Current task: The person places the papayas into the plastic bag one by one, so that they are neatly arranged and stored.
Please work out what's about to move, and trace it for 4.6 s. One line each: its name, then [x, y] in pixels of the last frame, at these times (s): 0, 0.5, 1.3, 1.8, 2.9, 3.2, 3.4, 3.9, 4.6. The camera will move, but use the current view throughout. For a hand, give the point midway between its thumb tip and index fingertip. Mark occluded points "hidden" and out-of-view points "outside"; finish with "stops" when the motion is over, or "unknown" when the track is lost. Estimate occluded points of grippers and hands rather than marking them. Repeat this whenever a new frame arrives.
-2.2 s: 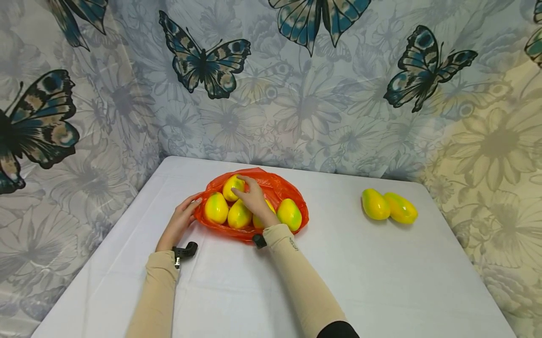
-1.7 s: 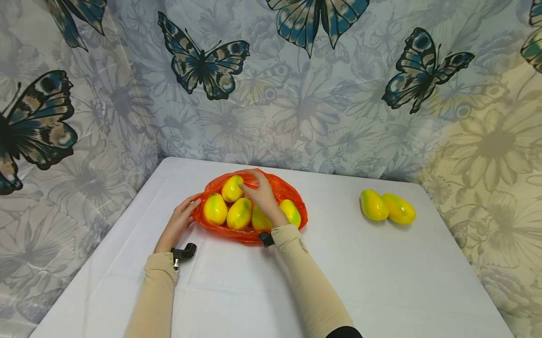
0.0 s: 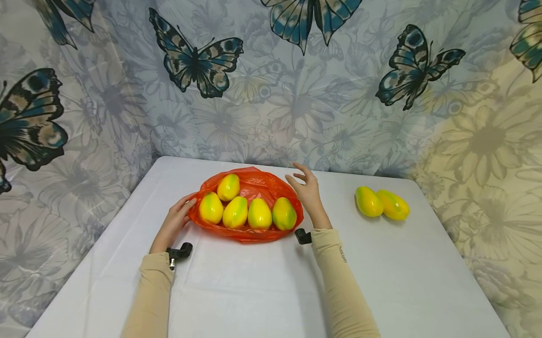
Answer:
yellow-green papaya: [368, 202] [368, 202] [368, 202] [368, 202] [364, 200] [361, 199] [356, 198] [349, 197] [326, 188]
right hand: [297, 169] [314, 170] [350, 176] [367, 181] [374, 192] [370, 194] [367, 195] [360, 193] [336, 185]

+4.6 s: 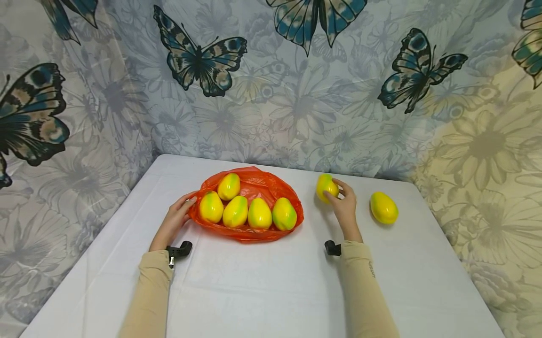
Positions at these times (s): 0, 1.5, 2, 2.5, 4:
yellow-green papaya: [328, 189] [277, 182] [266, 183] [259, 184] [250, 189]
right hand: [337, 186] [285, 178] [273, 179] [267, 180] [258, 184]

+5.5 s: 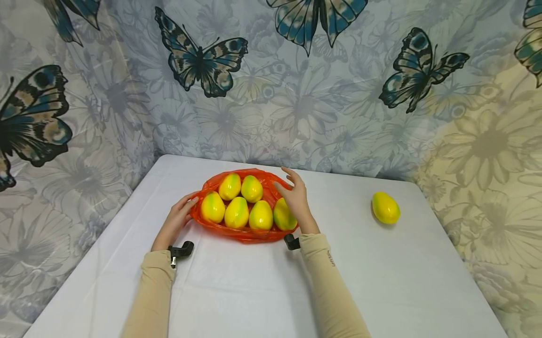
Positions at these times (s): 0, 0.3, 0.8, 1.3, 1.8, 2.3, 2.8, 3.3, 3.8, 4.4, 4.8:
right hand: [285, 175] [296, 176] [317, 178] [333, 182] [346, 184] [362, 187] [380, 187] [397, 194] [403, 203] [401, 208] [401, 208]

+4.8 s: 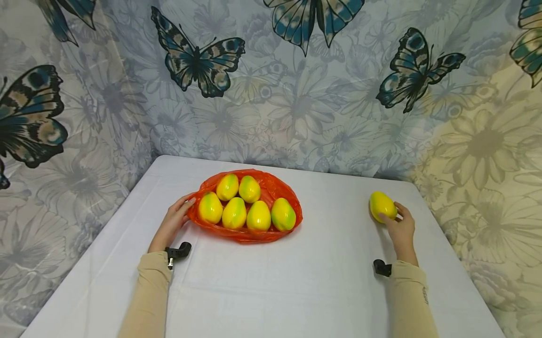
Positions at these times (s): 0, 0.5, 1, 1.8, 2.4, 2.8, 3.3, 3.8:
yellow papaya: [383, 207] [376, 204] [356, 196] [316, 185] [296, 181] [285, 180] [275, 181] [271, 184]
right hand: [398, 208] [392, 204] [371, 195] [329, 186] [308, 181] [297, 179] [287, 180] [282, 182]

